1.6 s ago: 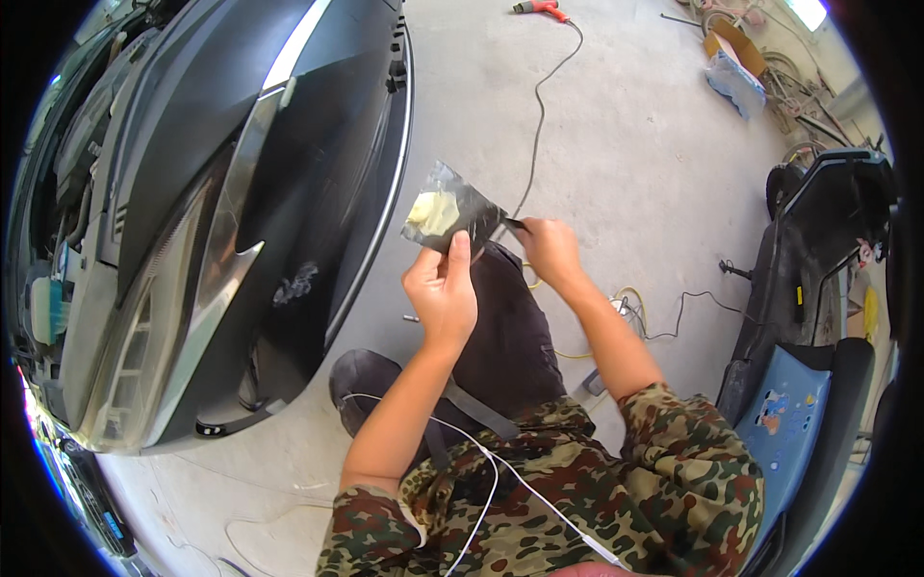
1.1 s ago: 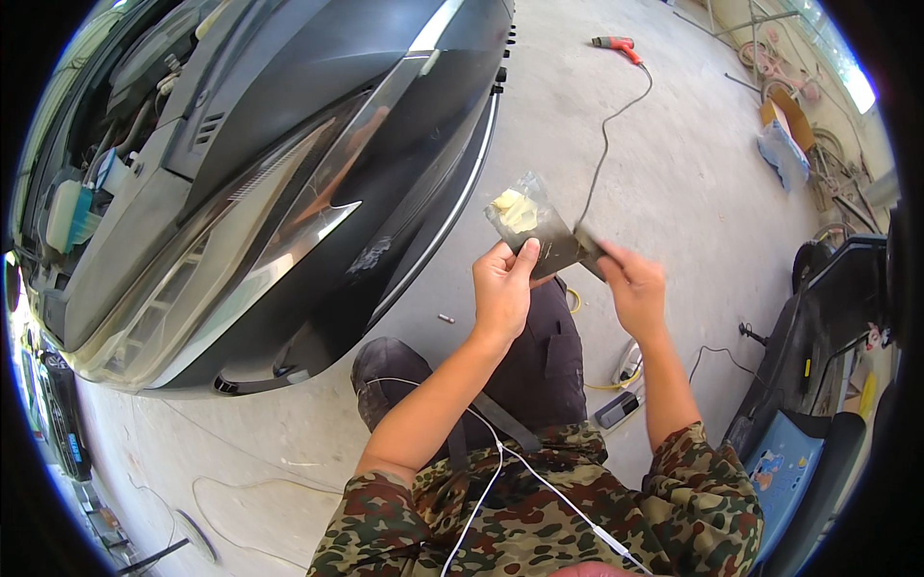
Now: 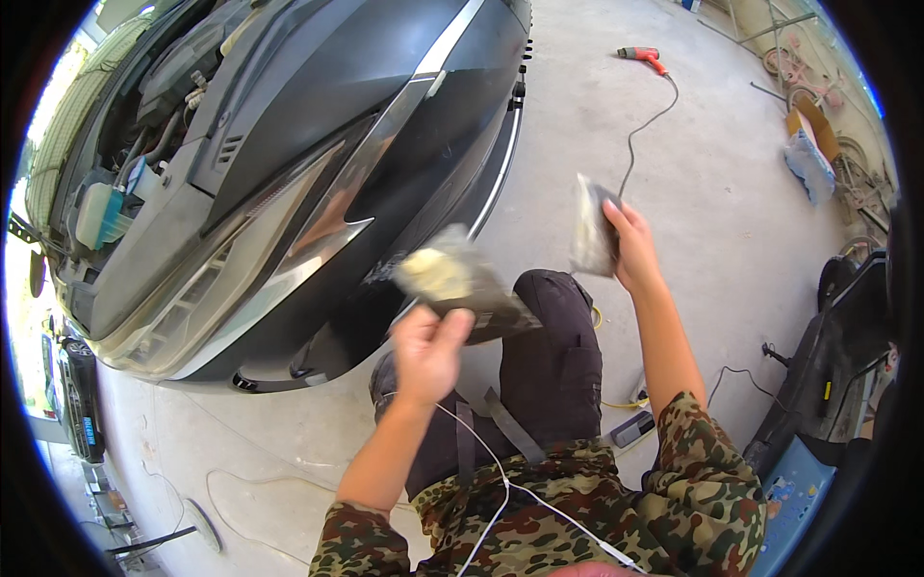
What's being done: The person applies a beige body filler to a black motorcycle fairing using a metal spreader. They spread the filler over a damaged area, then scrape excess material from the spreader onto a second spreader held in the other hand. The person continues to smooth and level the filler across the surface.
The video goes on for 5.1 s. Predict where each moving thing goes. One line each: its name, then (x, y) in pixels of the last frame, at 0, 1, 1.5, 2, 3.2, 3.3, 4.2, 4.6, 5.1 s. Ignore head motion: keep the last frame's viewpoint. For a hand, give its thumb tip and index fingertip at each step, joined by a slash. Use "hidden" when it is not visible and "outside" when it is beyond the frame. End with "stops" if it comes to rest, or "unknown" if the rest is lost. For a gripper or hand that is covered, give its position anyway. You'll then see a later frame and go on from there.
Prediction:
metal spreader with a blob of beige filler: (459, 288) (229, 333) (228, 339) (227, 345) (321, 326) (400, 281) (618, 216) (607, 250) (411, 390)
smeared metal spreader: (595, 228) (449, 143) (446, 142) (457, 143) (497, 217) (517, 219) (616, 284) (638, 299) (619, 275)
left hand: (456, 315)/(462, 312) (236, 348)/(232, 325) (234, 359)/(231, 332) (232, 363)/(226, 335) (334, 344)/(308, 321) (419, 309)/(411, 297) (616, 225)/(622, 237) (606, 269)/(615, 263) (419, 408)/(416, 403)
right hand: (605, 204)/(593, 200) (469, 111)/(454, 114) (465, 111)/(452, 120) (478, 113)/(464, 117) (523, 211)/(507, 208) (547, 223)/(531, 212) (702, 223)/(688, 225) (636, 265)/(628, 256) (630, 250)/(619, 247)

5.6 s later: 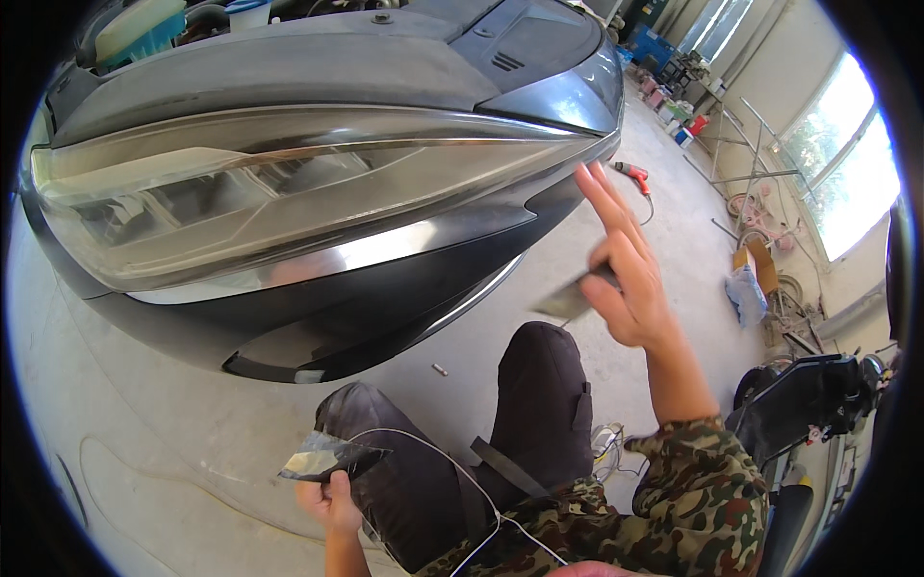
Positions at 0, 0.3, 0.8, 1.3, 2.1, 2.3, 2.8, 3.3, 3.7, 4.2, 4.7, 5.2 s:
metal spreader with a blob of beige filler: (329, 459) (330, 471) (324, 464) (305, 494) (294, 500) (303, 496) (313, 496) (408, 409) (424, 266) (427, 230) (363, 275) (167, 229)
smeared metal spreader: (575, 296) (494, 238) (550, 248) (578, 223) (575, 212) (564, 250) (556, 291) (555, 333) (468, 252) (455, 209) (404, 237) (352, 370)
left hand: (337, 472)/(330, 459) (335, 483)/(332, 471) (332, 475)/(326, 462) (318, 508)/(308, 498) (307, 515)/(298, 506) (319, 515)/(308, 504) (323, 513)/(310, 493) (412, 433)/(407, 421) (420, 274)/(424, 264) (424, 232)/(429, 231) (358, 279)/(362, 281) (161, 232)/(167, 220)
right hand: (583, 273)/(604, 267) (521, 227)/(544, 212) (566, 224)/(582, 214) (579, 181)/(581, 174) (566, 172)/(555, 92) (569, 218)/(561, 135) (582, 269)/(577, 265) (568, 319)/(557, 318) (462, 274)/(459, 249) (452, 227)/(446, 205) (426, 249)/(413, 234) (365, 353)/(362, 350)

